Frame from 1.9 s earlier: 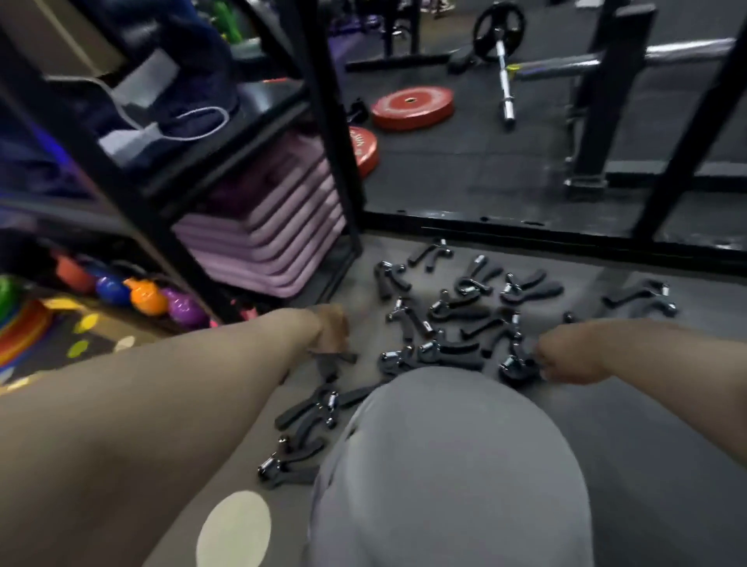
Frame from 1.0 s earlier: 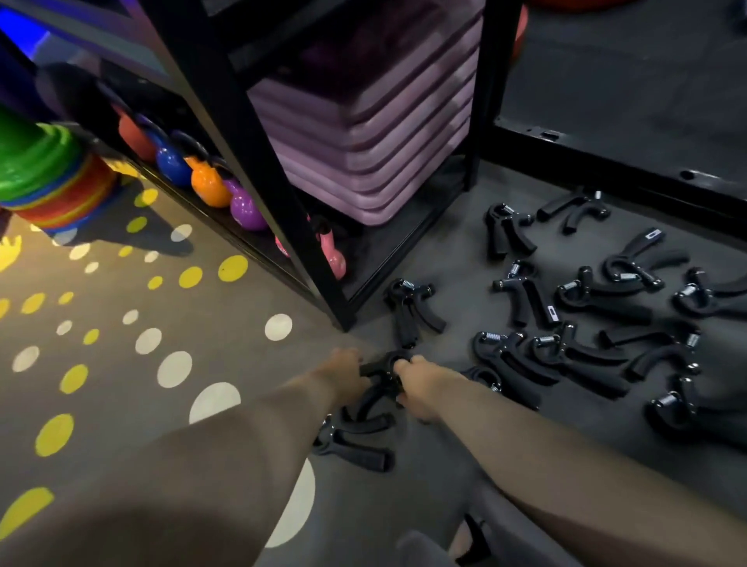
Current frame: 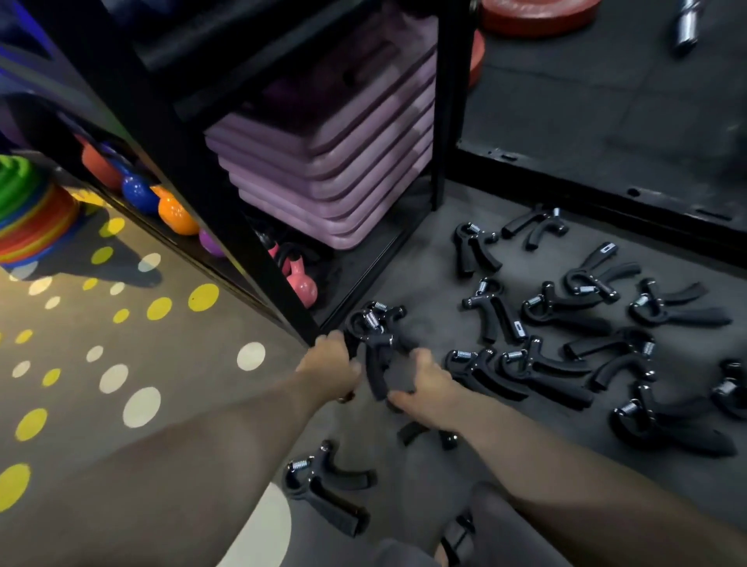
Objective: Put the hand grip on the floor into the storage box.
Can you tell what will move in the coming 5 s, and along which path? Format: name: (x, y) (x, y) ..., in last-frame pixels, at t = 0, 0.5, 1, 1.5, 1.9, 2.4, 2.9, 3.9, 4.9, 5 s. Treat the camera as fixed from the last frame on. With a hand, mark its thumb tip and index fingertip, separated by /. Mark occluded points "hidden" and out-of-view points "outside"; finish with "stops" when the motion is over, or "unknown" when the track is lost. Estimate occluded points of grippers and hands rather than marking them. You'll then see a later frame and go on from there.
black hand grip: (366, 345) (688, 348) outside hidden hidden hidden hidden hidden hidden hidden
left hand: (353, 357)/(341, 349) (656, 400)/(689, 376) outside unknown
right hand: (391, 390)/(412, 357) (674, 411)/(669, 396) outside unknown

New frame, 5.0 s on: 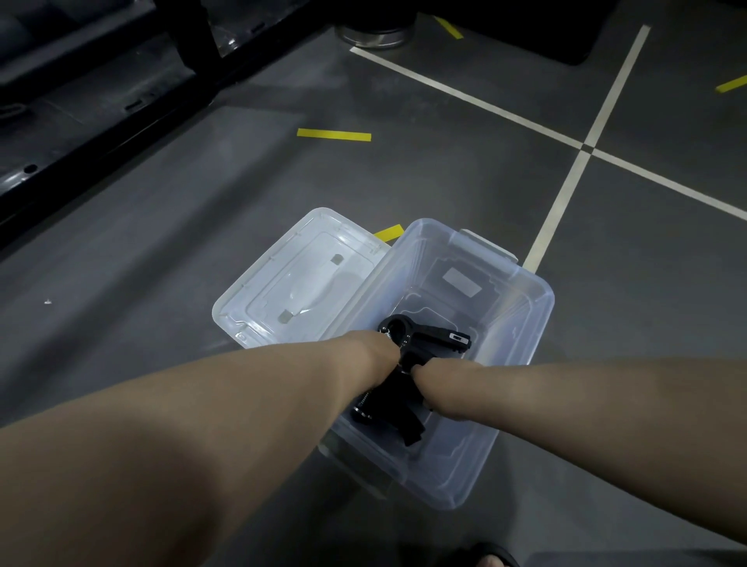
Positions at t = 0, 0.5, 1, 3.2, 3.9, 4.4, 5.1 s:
left hand: (375, 367)/(377, 363) (386, 363)/(391, 359) (343, 311)/(351, 309) outside unknown
right hand: (434, 399)/(424, 381) (428, 390)/(424, 377) (414, 347)/(425, 341) outside outside outside unknown

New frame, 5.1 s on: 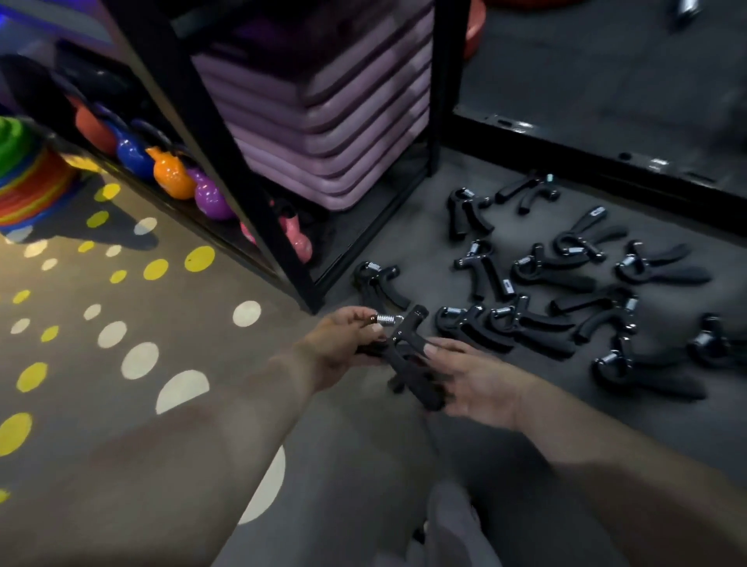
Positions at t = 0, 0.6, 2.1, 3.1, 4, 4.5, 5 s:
black hand grip: (407, 351) outside hidden hidden outside outside outside
left hand: (379, 330)/(379, 318) outside unknown
right hand: (424, 351)/(415, 346) outside unknown

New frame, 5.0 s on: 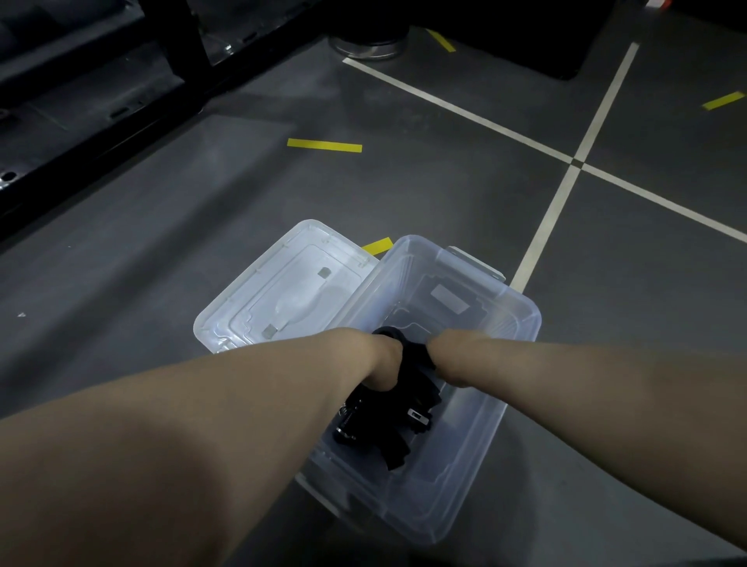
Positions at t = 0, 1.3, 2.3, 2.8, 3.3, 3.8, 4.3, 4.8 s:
black hand grip: (411, 362) (402, 377) (342, 477) (342, 477) hidden hidden hidden hidden
left hand: (390, 375)/(395, 358) (364, 355)/(372, 361) outside/(5, 367) outside outside unknown
right hand: (447, 370)/(439, 359) (424, 366)/(428, 361) (224, 397)/(266, 374) outside outside outside outside unknown

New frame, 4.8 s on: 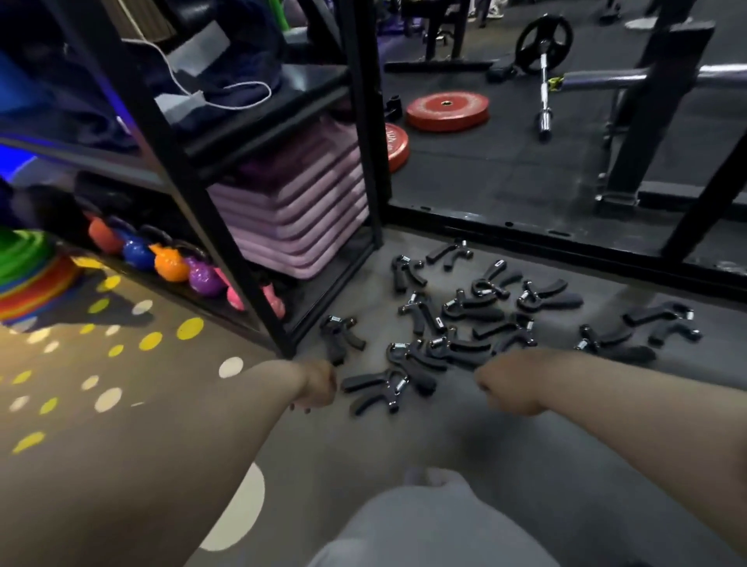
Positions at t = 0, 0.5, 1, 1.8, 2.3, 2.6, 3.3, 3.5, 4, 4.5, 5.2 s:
black hand grip: (340, 336) (340, 336) (340, 336) (337, 329) (342, 341) (361, 329) (515, 296) (576, 299) (595, 329) (609, 327) (699, 380)
left hand: (323, 390)/(327, 398) (290, 319)/(293, 335) (281, 336)/(286, 349) (331, 343)/(331, 350) (334, 349)/(330, 353) (356, 339)/(355, 341) (509, 283)/(503, 262) (568, 285)/(560, 269) (585, 312)/(577, 292) (580, 278)/(578, 273) outside/(720, 328)
right hand: (497, 392)/(497, 393) (406, 321)/(413, 323) (361, 342)/(358, 340) (352, 352)/(358, 340) (344, 349)/(344, 357) (369, 346)/(369, 350) (529, 309)/(528, 293) (601, 313)/(608, 300) (609, 332)/(636, 335) (641, 332)/(645, 330) (743, 384)/outside

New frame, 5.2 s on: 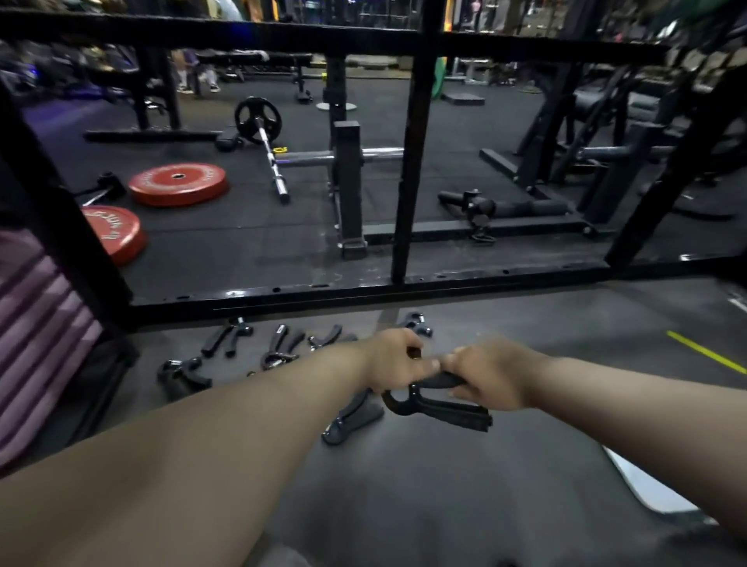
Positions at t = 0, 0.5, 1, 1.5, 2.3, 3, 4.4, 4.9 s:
black hand grip: (427, 399) (459, 426) (641, 448) outside outside outside outside outside
left hand: (438, 365)/(423, 353) (465, 400)/(455, 389) (630, 426)/(628, 411) outside outside outside outside outside
right hand: (447, 390)/(448, 378) (487, 428)/(490, 421) (655, 411)/(646, 454) outside outside outside outside outside

